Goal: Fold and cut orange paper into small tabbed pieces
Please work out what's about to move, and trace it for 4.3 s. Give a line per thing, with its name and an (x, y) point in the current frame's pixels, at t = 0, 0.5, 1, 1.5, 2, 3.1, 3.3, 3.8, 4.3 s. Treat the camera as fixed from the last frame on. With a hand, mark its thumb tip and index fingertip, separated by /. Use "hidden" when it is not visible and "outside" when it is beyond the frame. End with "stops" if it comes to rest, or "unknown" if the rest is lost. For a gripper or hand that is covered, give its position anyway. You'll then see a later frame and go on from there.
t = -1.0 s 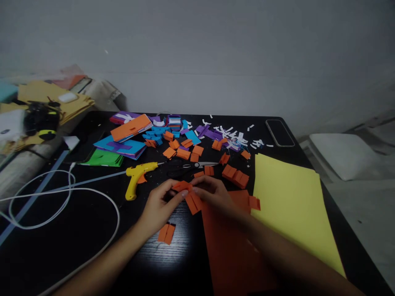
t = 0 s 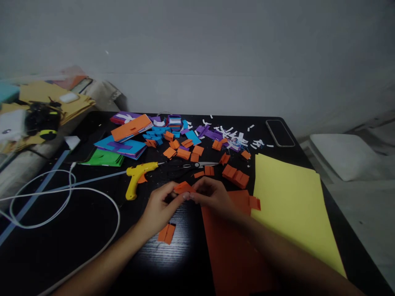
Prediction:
folded orange paper strip: (184, 188) (184, 195) (185, 194) (184, 195) (183, 196) (201, 180) (201, 181) (202, 173) (202, 170)
left hand: (188, 194)/(184, 198) (188, 194)/(186, 197) (187, 191)/(184, 187) (185, 191)/(186, 194) (186, 193)/(187, 198) (153, 190)/(152, 186) (139, 188)/(138, 182) (167, 180)/(166, 176) (180, 180)/(178, 178)
right hand: (187, 197)/(193, 193) (185, 202)/(190, 198) (189, 194)/(193, 187) (186, 199)/(191, 193) (185, 201)/(188, 193) (209, 185)/(205, 178) (208, 184)/(205, 178) (208, 179)/(206, 171) (205, 177)/(204, 172)

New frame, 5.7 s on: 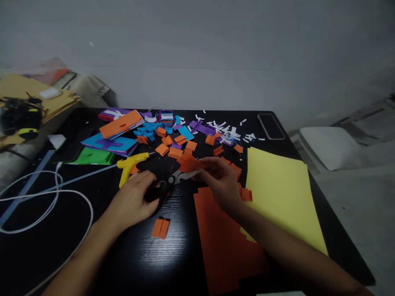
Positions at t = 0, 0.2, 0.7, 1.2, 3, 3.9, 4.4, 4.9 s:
folded orange paper strip: (190, 166) (188, 167) (187, 167) (187, 168) (189, 164) (176, 182) stops
black-handled scissors: (171, 180) (170, 181) (168, 182) (168, 183) (155, 172) (149, 172) (154, 173) (149, 167)
left hand: (162, 191)/(155, 190) (161, 189)/(156, 190) (160, 190)/(155, 192) (160, 189)/(155, 194) (165, 185)/(157, 190) (177, 189)/(167, 188) (179, 192)/(169, 191) (177, 190)/(166, 188)
right hand: (196, 170)/(200, 163) (196, 172)/(200, 165) (195, 175)/(199, 166) (195, 175)/(199, 166) (197, 169)/(200, 166) (178, 192)/(184, 191) (177, 192)/(183, 196) (185, 180)/(179, 184)

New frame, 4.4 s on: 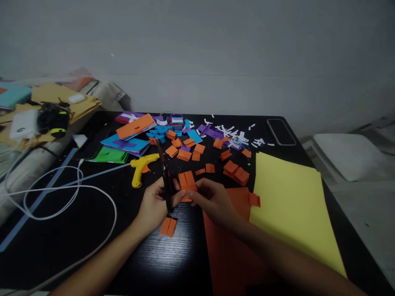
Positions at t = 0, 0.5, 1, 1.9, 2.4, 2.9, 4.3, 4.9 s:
folded orange paper strip: (187, 183) (187, 183) (195, 176) (196, 178) (190, 184) (189, 190) (188, 189) (193, 177)
black-handled scissors: (165, 173) (161, 167) (167, 168) (168, 171) (166, 171) (164, 171) (165, 172) (165, 165)
left hand: (187, 192)/(178, 191) (186, 190)/(175, 188) (190, 195)/(181, 190) (185, 187)/(178, 187) (187, 189)/(179, 186) (186, 189)/(177, 186) (188, 192)/(178, 189) (180, 182)/(173, 184)
right hand: (185, 192)/(191, 197) (194, 181)/(188, 185) (188, 197)/(191, 192) (203, 172)/(201, 174) (193, 182)/(195, 183) (191, 188)/(192, 186) (192, 187)/(193, 182) (196, 178)/(197, 173)

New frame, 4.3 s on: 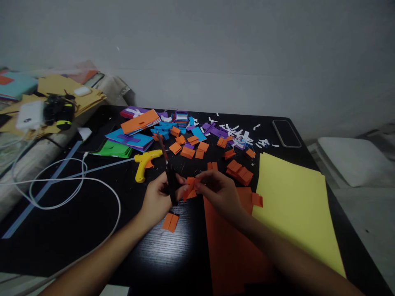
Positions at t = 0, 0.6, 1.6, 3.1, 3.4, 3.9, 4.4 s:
folded orange paper strip: (191, 186) (197, 174) (216, 156) (203, 165) (202, 166) (211, 165) (206, 176)
black-handled scissors: (169, 169) (169, 161) (180, 172) (184, 181) (184, 180) (180, 168) (187, 171)
left hand: (191, 189)/(181, 185) (183, 179)/(176, 181) (178, 186)/(168, 186) (178, 190)/(170, 195) (178, 191)/(170, 197) (179, 185)/(169, 193) (177, 182)/(174, 176)
right hand: (195, 184)/(196, 180) (200, 176)/(200, 170) (218, 162)/(223, 160) (211, 174)/(215, 170) (211, 173)/(215, 169) (211, 170)/(217, 166) (206, 176)/(211, 168)

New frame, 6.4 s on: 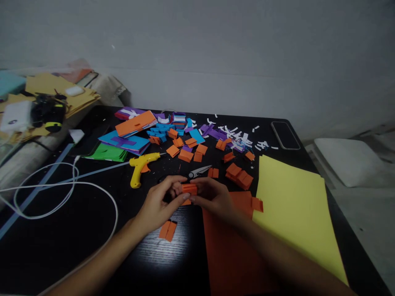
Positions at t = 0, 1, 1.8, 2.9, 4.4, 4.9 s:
left hand: (186, 193)/(187, 181) (184, 195)/(189, 187) (184, 193)/(186, 194) (189, 194)/(183, 196) (186, 190)/(181, 199) (187, 197)/(188, 191)
right hand: (190, 199)/(190, 184) (189, 199)/(188, 186) (189, 200)/(190, 194) (189, 204)/(192, 197) (189, 197)/(190, 190) (189, 202)/(188, 183)

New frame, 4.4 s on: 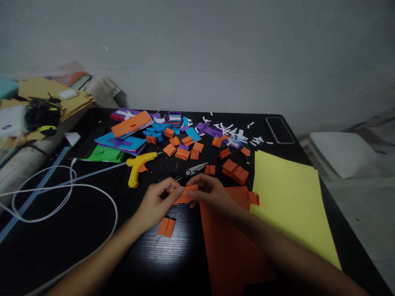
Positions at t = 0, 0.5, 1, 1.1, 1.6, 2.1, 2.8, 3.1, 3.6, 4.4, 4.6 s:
folded orange paper strip: (187, 192) (188, 188) (190, 193) (189, 193) (185, 196) (199, 175) (204, 170) stops
black-handled scissors: (185, 173) (185, 173) (185, 173) (185, 173) (185, 173) (184, 175) (176, 164) (176, 168) (178, 178) (178, 182) (178, 182)
left hand: (183, 188)/(179, 197) (185, 194)/(186, 188) (186, 194)/(190, 190) (188, 197)/(191, 191) (181, 191)/(186, 192) (170, 182)/(171, 178) (168, 180)/(164, 174) (173, 187)/(168, 186) (166, 192)/(161, 191) (166, 192)/(161, 195) (166, 192)/(160, 195)
right hand: (186, 194)/(187, 187) (186, 198)/(185, 180) (187, 195)/(193, 194) (187, 196)/(194, 194) (188, 196)/(190, 196) (197, 176)/(197, 174) (201, 173)/(208, 167) (203, 171)/(207, 168) stops

